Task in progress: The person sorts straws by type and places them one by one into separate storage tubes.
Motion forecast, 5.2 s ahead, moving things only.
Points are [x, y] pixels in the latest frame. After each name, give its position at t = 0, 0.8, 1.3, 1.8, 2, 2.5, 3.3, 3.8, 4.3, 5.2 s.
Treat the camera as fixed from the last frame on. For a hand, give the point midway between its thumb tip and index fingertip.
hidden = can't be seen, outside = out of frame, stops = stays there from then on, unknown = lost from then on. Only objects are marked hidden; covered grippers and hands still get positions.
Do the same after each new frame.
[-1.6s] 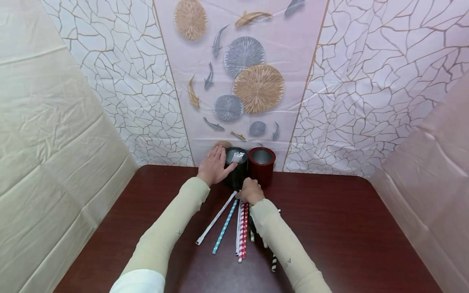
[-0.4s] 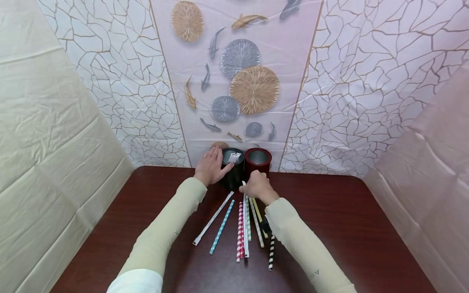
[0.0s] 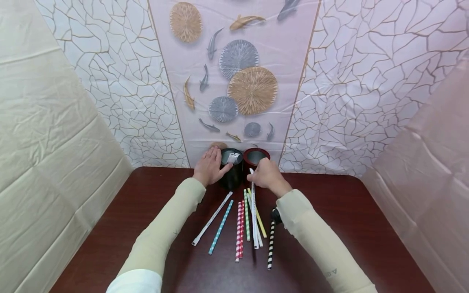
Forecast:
white paper-wrapped straw: [254, 208] [257, 153] [249, 118] [240, 114] [236, 127] [230, 147] [235, 157] hidden hidden hidden
right hand: [256, 179] [263, 125] [261, 90] [251, 97] [248, 110] [240, 132] [240, 133] [240, 142] [234, 172] [230, 191]

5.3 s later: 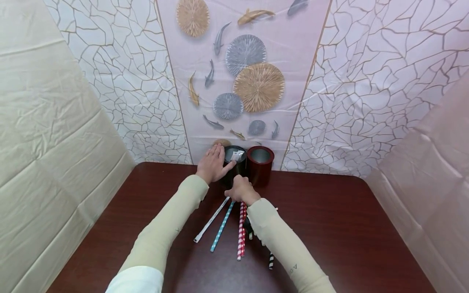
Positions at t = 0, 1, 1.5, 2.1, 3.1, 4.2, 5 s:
white paper-wrapped straw: [215, 216] [215, 219] [226, 222] [232, 215] [250, 209] [259, 139] [246, 128]
right hand: [233, 191] [229, 198] [232, 198] [237, 194] [252, 190] [264, 126] [254, 119]

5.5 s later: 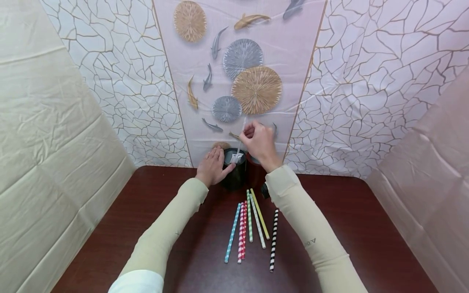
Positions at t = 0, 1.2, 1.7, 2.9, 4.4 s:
white paper-wrapped straw: [240, 142] [237, 156] hidden hidden hidden
right hand: [248, 132] [263, 129] [268, 141] [269, 157] [269, 157]

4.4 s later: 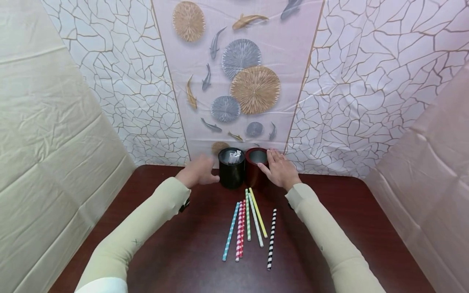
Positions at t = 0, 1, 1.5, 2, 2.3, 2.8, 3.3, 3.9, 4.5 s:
blue patterned straw: [231, 231] [231, 231] [231, 231] [230, 230] [227, 228] [225, 215] [225, 195] [234, 163] [247, 138]
left hand: [218, 177] [237, 211] [239, 211] [239, 210] [236, 207] [232, 194] [232, 172] [239, 142] [251, 119]

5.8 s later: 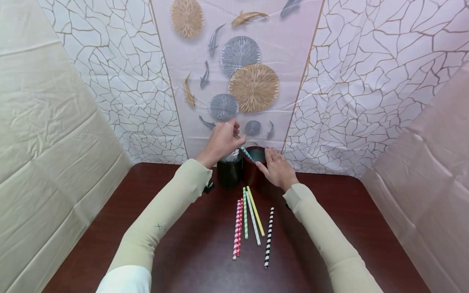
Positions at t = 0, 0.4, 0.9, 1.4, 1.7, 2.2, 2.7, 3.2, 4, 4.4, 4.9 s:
pink and white striped straw: [237, 230] [237, 230] [237, 230] [237, 230] [237, 230] [237, 229] [234, 228] [232, 224] [229, 209] [227, 195] [230, 169]
left hand: [246, 133] [246, 144] [239, 169] [240, 199] [240, 208] [241, 210] [242, 209] [240, 206] [235, 191] [233, 177] [235, 149]

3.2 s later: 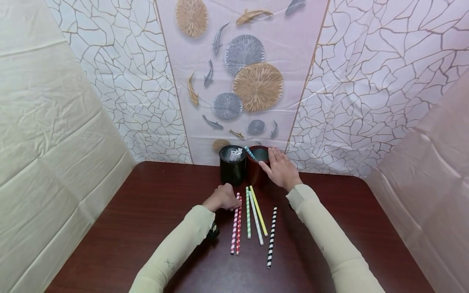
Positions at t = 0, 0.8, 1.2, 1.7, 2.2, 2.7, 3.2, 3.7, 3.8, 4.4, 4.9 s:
pink and white striped straw: [235, 223] [232, 209] [230, 194] [233, 168] [243, 136] [253, 128] [254, 144] [254, 157] stops
left hand: [243, 205] [238, 190] [236, 176] [239, 149] [247, 119] [253, 119] [255, 132] [248, 129] [245, 129] [234, 149] [232, 175]

